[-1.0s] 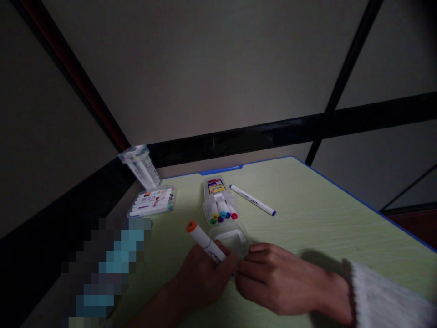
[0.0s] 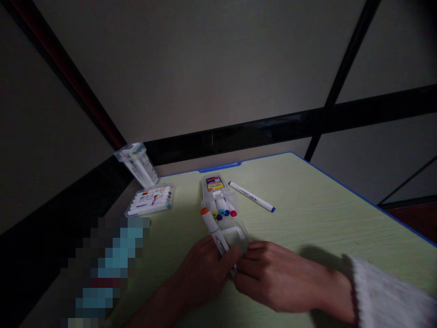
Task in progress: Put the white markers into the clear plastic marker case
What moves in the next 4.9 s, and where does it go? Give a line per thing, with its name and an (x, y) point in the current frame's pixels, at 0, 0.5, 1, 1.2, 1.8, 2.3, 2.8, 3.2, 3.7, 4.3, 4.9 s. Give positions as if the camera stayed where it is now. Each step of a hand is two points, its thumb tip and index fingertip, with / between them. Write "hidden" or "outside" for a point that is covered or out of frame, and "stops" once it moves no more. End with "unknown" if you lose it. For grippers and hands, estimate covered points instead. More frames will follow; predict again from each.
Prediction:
white marker with orange ends: (223, 246) (223, 247) (225, 252) (226, 253) (225, 250) (228, 250) (226, 249) (228, 247) (228, 248) (228, 244) (228, 239)
left hand: (236, 259)/(238, 259) (234, 259)/(238, 258) (234, 260)/(238, 255) (234, 260)/(237, 257) (235, 260)/(238, 257) (235, 262)/(239, 256) (235, 261)/(240, 253) (234, 261)/(243, 244) (234, 260)/(242, 248) (229, 257)/(241, 247) (234, 261)/(242, 235)
right hand: (236, 281)/(242, 287) (236, 284)/(242, 290) outside/(237, 297) outside/(237, 297) (241, 317)/(236, 293) (235, 293)/(241, 294) (241, 319)/(238, 293) (239, 316)/(237, 291) (239, 317)/(237, 292) (235, 293)/(237, 291) (234, 295)/(235, 281)

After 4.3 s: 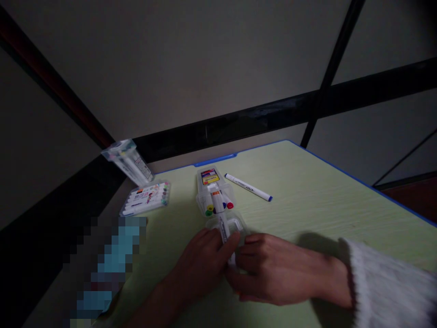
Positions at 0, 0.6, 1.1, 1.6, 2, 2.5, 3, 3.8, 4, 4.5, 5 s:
white marker with orange ends: (226, 237) (225, 232) (228, 229) (228, 229) (227, 228) (226, 224) stops
left hand: (227, 249)/(239, 239) (232, 253)/(239, 227) (233, 255)/(240, 237) (234, 256)/(239, 238) (234, 255)/(239, 239) (233, 253)/(239, 237) (234, 252)/(239, 236) (235, 254)/(241, 238) (234, 254)/(240, 237) (233, 253)/(240, 237) (231, 250)/(240, 236)
right hand: (234, 284)/(237, 281) (233, 286)/(234, 273) (233, 283)/(238, 270) (234, 284)/(236, 270) (233, 280)/(239, 271) (236, 271)/(237, 264) (235, 266)/(236, 264) (235, 272)/(238, 267) (235, 273)/(239, 267) (235, 271)/(240, 266) (238, 265)/(238, 264)

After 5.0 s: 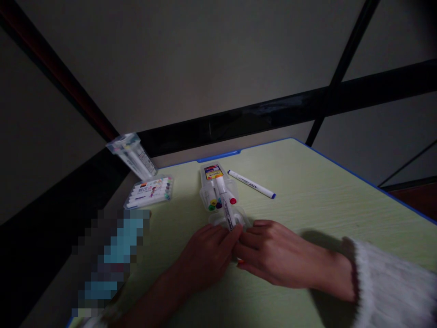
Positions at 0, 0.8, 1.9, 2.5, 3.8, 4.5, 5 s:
white marker with orange ends: (229, 218) (230, 218) (230, 217) (228, 212) (225, 214) (231, 249) (232, 240)
left hand: (233, 245)/(242, 231) (235, 245)/(242, 232) (235, 243)/(242, 230) (235, 240)/(241, 222) (228, 241)/(236, 219) (236, 265)/(243, 254) (234, 254)/(241, 240)
right hand: (240, 259)/(240, 258) (239, 260)/(241, 258) (241, 257)/(240, 257) (236, 255)/(240, 254) (239, 262)/(234, 256) (247, 316)/(238, 304) (244, 306)/(239, 284)

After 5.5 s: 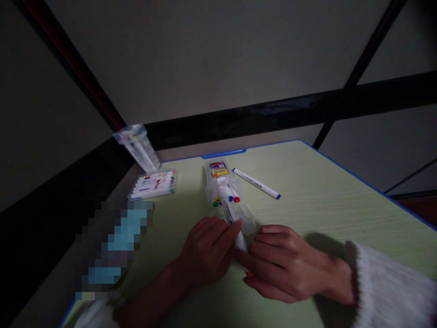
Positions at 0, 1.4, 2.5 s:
white marker with orange ends: (234, 227) (237, 217) (237, 214)
right hand: (246, 278)/(234, 258) (240, 255)/(244, 254) (238, 242)/(242, 247)

